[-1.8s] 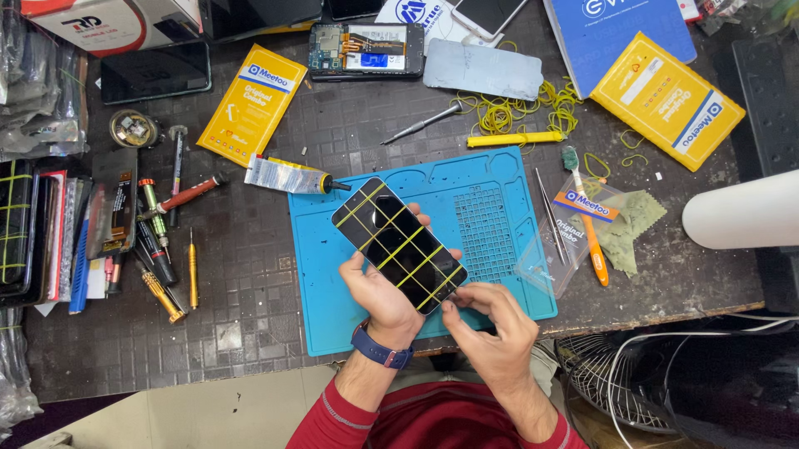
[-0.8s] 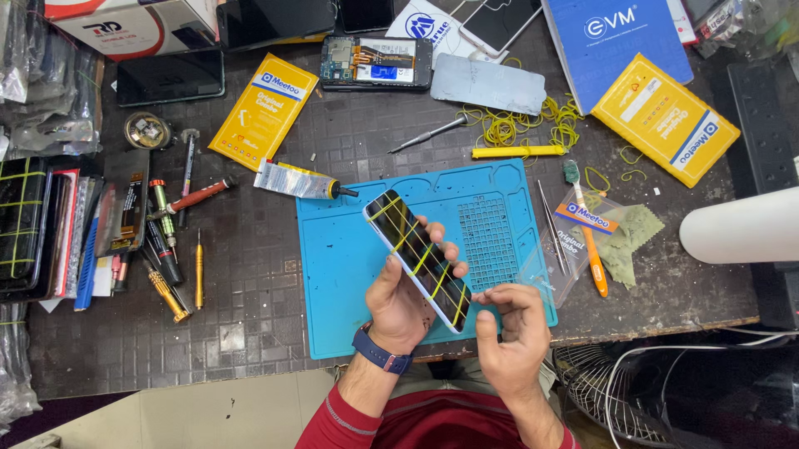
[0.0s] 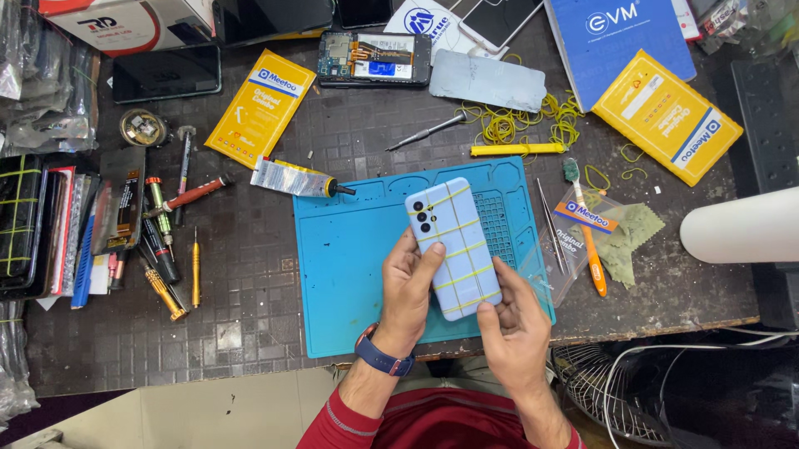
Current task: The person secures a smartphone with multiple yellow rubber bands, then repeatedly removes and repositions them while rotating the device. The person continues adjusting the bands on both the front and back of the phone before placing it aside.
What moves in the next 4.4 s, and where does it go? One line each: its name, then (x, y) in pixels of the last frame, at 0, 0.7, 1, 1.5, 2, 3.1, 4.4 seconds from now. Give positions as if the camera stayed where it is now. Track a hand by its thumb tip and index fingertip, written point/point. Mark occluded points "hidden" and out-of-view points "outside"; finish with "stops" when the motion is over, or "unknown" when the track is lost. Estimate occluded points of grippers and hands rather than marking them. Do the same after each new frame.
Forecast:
light blue smartphone wrapped in yellow rubber bands: (453, 249) (460, 281) (463, 290) (468, 297) (464, 291) (474, 314) (458, 293)
left hand: (440, 247)/(443, 220) (424, 244)/(468, 226) (431, 250)/(465, 229) (440, 251)/(479, 246) (435, 245)/(478, 238) (462, 285)/(520, 284) (434, 262)/(492, 238)
right hand: (484, 302)/(498, 264) (483, 270)/(486, 250) (463, 251)/(463, 235) (466, 246)/(473, 239) (472, 241)/(476, 230) (442, 232)/(460, 262) (524, 210)/(522, 208)

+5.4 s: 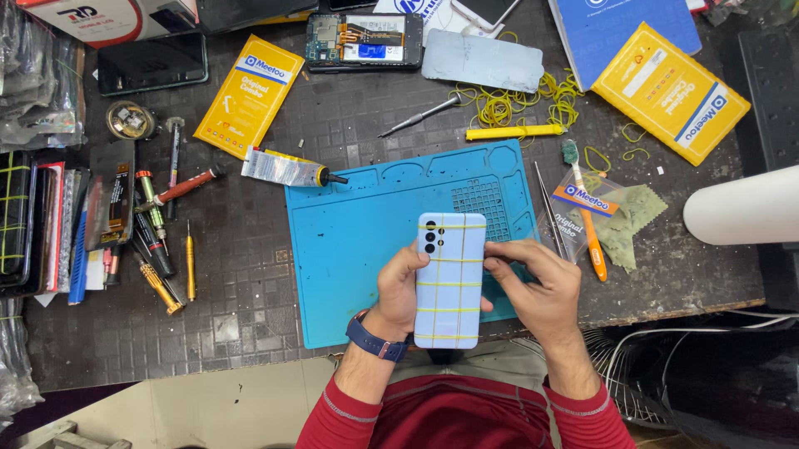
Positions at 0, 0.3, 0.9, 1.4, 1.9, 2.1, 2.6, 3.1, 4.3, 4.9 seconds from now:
light blue smartphone wrapped in yellow rubber bands: (449, 281) (445, 276) (446, 278) (452, 290) (457, 295) (455, 293) (456, 292) (456, 291) (414, 253) (414, 254)
left hand: (423, 256)/(469, 229) (417, 251)/(463, 223) (424, 262)/(461, 216) (426, 257)/(480, 237) (433, 255)/(486, 248) (430, 255)/(480, 243) (434, 258)/(480, 242) (434, 259)/(483, 242) (384, 253)/(397, 196) (385, 254)/(399, 196)
right hand: (487, 261)/(492, 246) (489, 276)/(490, 267) (486, 280)/(485, 275) (503, 259)/(509, 229) (493, 274)/(505, 230) (493, 276)/(504, 229) (495, 270)/(501, 241) (495, 270)/(501, 244) (441, 325)/(473, 302) (435, 326)/(456, 284)

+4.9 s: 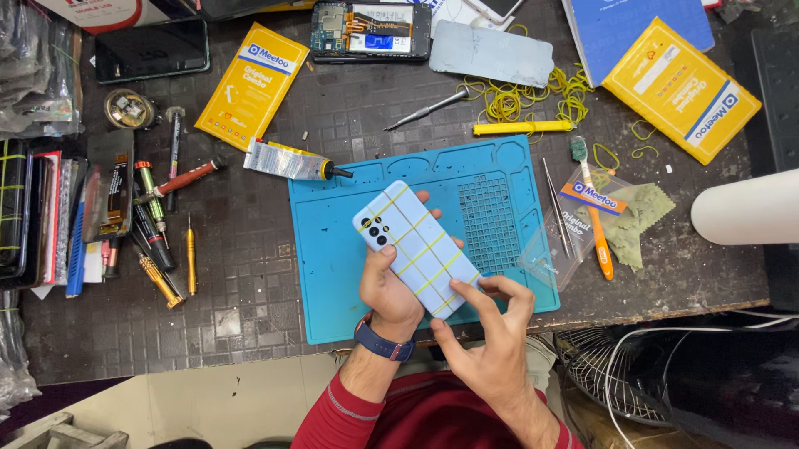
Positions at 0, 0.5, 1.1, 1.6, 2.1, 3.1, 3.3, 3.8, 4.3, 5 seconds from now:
light blue smartphone wrapped in yellow rubber bands: (417, 251) (424, 252) (439, 261) (487, 249) (474, 245) (388, 234) (390, 235) (390, 236) (397, 241) (434, 255)
left hand: (388, 251)/(402, 192) (390, 248)/(410, 191) (379, 243)/(437, 195) (407, 261)/(448, 185) (416, 242)/(435, 192) (367, 237)/(360, 184) (373, 237)/(365, 185) (380, 237)/(369, 184) (327, 230)/(381, 185) (377, 221)/(454, 197)
right hand: (437, 324)/(459, 281) (433, 316)/(477, 260) (451, 326)/(467, 257) (538, 257)/(463, 240) (526, 240)/(460, 236) (439, 290)/(470, 259) (438, 287)/(458, 266) (441, 286)/(455, 270) (447, 300)/(474, 268) (477, 276)/(483, 264)

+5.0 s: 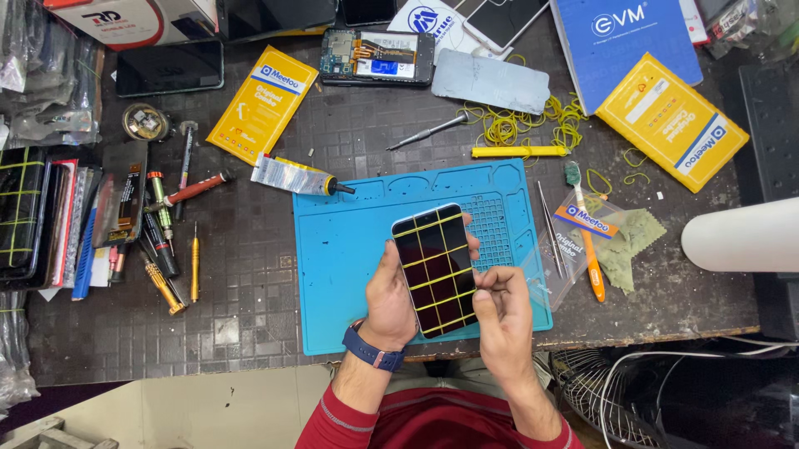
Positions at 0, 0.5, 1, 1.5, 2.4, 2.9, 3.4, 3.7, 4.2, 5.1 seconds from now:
light blue smartphone wrapped in yellow rubber bands: (437, 271) (437, 276) (438, 280) (432, 280) (430, 272) (431, 271) (430, 274) (433, 268) (470, 267) (449, 261)
left hand: (384, 235)/(459, 215) (385, 233)/(457, 218) (389, 242)/(457, 223) (397, 269)/(426, 226) (411, 265)/(418, 230) (411, 264)/(419, 230) (412, 264)/(420, 229) (410, 253)/(426, 219) (454, 267)/(442, 220) (426, 267)/(453, 220)
right hand: (478, 293)/(484, 282) (476, 298)/(485, 293) (478, 298)/(485, 294) (482, 318)/(467, 273) (474, 327)/(457, 277) (476, 321)/(458, 274) (478, 329)/(458, 275) (470, 330)/(457, 272) (530, 297)/(465, 265) (458, 326)/(470, 268)

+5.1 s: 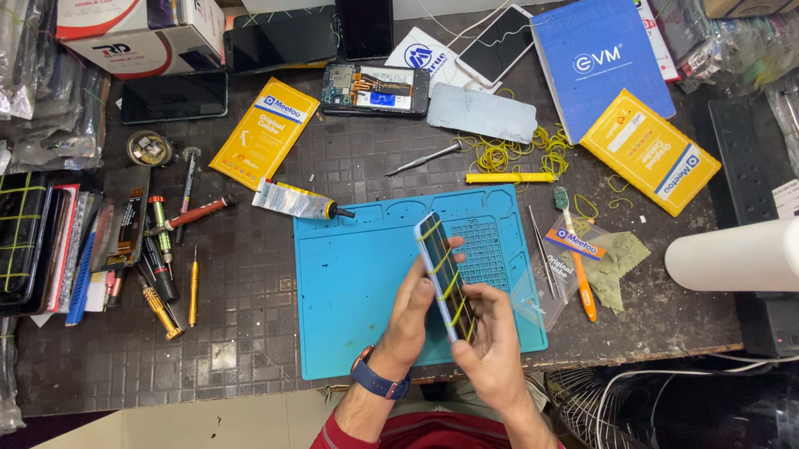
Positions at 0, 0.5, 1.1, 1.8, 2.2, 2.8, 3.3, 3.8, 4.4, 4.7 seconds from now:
light blue smartphone wrapped in yellow rubber bands: (446, 278) (420, 277) (429, 280) (432, 285) (420, 304) (422, 292) (425, 277) (408, 290) (426, 286) (446, 281)
left hand: (425, 283)/(448, 240) (420, 264)/(432, 237) (387, 254)/(444, 244) (415, 254)/(433, 246) (445, 282)/(452, 271) (445, 332)/(452, 251) (436, 294)/(430, 223) (364, 250)/(436, 229) (403, 267)/(406, 236) (416, 278)/(416, 234)
right hand: (456, 341)/(465, 286) (449, 334)/(457, 291) (466, 331)/(476, 292) (484, 330)/(491, 303) (493, 327)/(500, 303) (496, 327)/(503, 305) (512, 330)/(516, 312) (481, 329)/(479, 318) (450, 349)/(454, 296) (495, 328)/(473, 294)

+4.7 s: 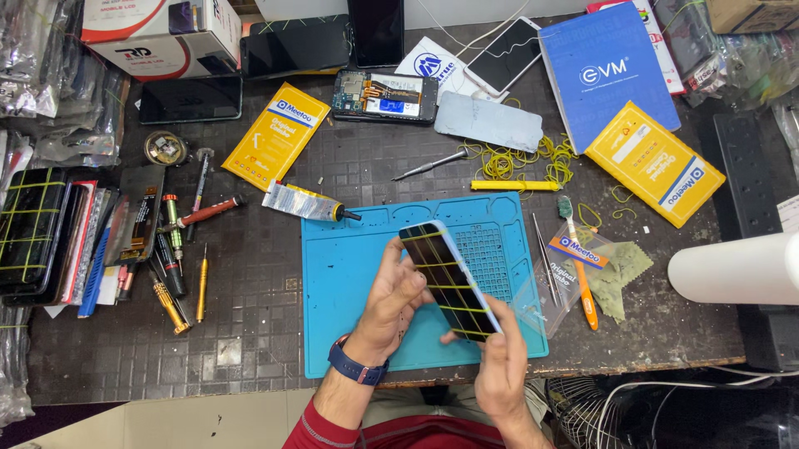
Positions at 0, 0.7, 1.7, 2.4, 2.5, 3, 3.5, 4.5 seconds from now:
light blue smartphone wrapped in yellow rubber bands: (449, 282) (460, 273) (466, 284) (464, 282) (464, 275) (452, 287) (447, 291) (460, 289)
left hand: (421, 278)/(421, 235) (434, 287)/(433, 231) (425, 280)/(438, 255) (428, 282)/(432, 248) (423, 276)/(425, 239) (449, 289)/(436, 234) (451, 299)/(437, 235) (449, 317)/(440, 243)
right hand: (497, 330)/(476, 297) (505, 314)/(484, 299) (511, 316)/(500, 290) (513, 310)/(484, 288) (508, 313)/(485, 289) (461, 338)/(476, 301) (450, 346)/(466, 308) (453, 333)/(467, 317)

